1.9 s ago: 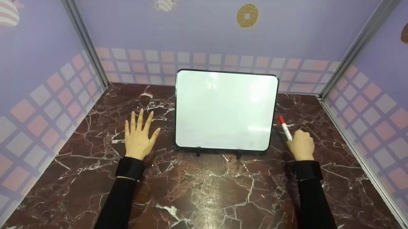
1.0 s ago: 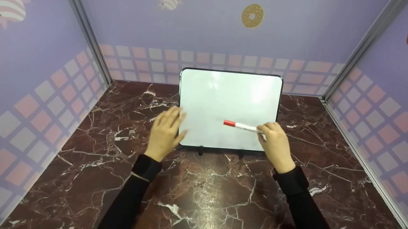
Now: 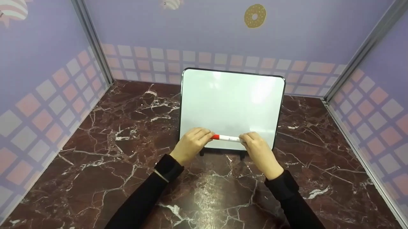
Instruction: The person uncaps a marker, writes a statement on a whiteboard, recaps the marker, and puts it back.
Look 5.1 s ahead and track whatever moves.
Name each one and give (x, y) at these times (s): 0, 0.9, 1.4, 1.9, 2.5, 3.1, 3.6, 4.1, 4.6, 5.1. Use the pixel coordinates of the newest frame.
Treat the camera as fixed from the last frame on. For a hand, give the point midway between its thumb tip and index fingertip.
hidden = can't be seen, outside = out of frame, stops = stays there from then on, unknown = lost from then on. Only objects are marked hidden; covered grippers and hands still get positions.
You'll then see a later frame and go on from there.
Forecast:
white marker with red end: (232, 139) (239, 130) (237, 132) (236, 132) (229, 140) (230, 135) (234, 136) (228, 125) (209, 116) (205, 116)
red marker cap: (214, 137) (149, 119) (151, 134) stops
left hand: (211, 134) (146, 118) (146, 131) (164, 115) (220, 139) (217, 134) (220, 136) (177, 102) (178, 111) (179, 111)
right hand: (238, 138) (249, 129) (246, 130) (246, 130) (234, 137) (235, 132) (221, 132) (218, 120) (202, 111) (195, 109)

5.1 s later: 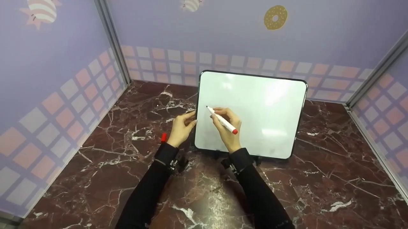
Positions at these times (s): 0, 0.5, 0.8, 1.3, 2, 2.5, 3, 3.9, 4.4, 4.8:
white marker with red end: (222, 120) (223, 119) (223, 122) (225, 123) (230, 121) (230, 120) (228, 127) (235, 124) (232, 126) (240, 124)
right hand: (212, 112) (213, 111) (212, 116) (213, 116) (220, 114) (219, 113) (219, 120) (225, 116) (222, 120) (230, 118)

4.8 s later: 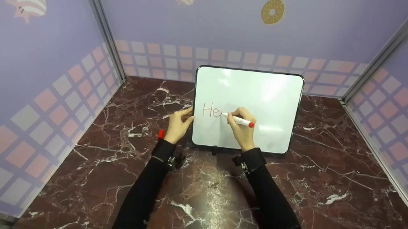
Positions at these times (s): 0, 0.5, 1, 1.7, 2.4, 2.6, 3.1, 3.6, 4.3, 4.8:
white marker with red end: (238, 120) (241, 114) (240, 118) (247, 114) (245, 117) (245, 117) (255, 116) (253, 118) (252, 117) (269, 121)
right hand: (228, 113) (230, 106) (229, 112) (236, 105) (234, 111) (235, 113) (244, 111) (242, 111) (242, 111) (259, 114)

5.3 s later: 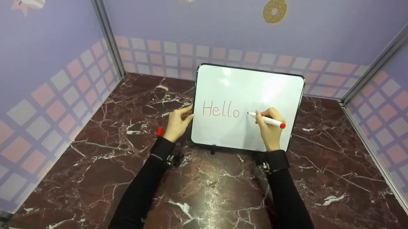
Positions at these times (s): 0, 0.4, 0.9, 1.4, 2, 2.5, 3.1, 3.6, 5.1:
white marker with red end: (266, 120) (266, 120) (270, 119) (270, 120) (280, 120) (279, 120) (278, 120) (285, 120) (289, 120)
right hand: (256, 113) (257, 115) (260, 113) (263, 116) (270, 113) (271, 114) (270, 116) (277, 113) (281, 112)

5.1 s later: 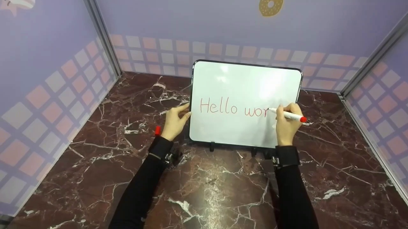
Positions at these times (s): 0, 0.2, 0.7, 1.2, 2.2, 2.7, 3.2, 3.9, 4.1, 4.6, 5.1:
white marker with red end: (287, 114) (290, 115) (293, 114) (292, 115) (299, 116) (300, 116) (301, 114) (302, 116) (303, 116) (309, 115) (308, 116)
right hand: (279, 107) (282, 108) (282, 105) (283, 109) (291, 110) (292, 111) (291, 104) (294, 111) (295, 111) (298, 104) (299, 108)

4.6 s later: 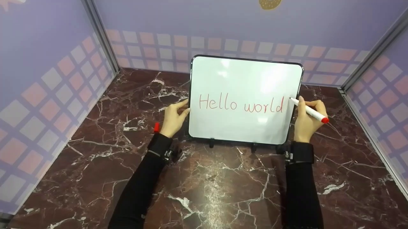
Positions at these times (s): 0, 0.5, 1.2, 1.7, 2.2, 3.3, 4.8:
white marker with red end: (309, 111) (309, 112) (309, 112) (308, 113) (319, 112) (329, 113) (242, 121)
red marker cap: (157, 127) (157, 127) (157, 127) (157, 127) (157, 127) hidden (211, 121)
left hand: (188, 102) (188, 101) (188, 101) (188, 101) (188, 101) (156, 113) (212, 120)
right hand: (299, 99) (299, 103) (303, 109) (302, 108) (312, 106) (322, 103) (230, 115)

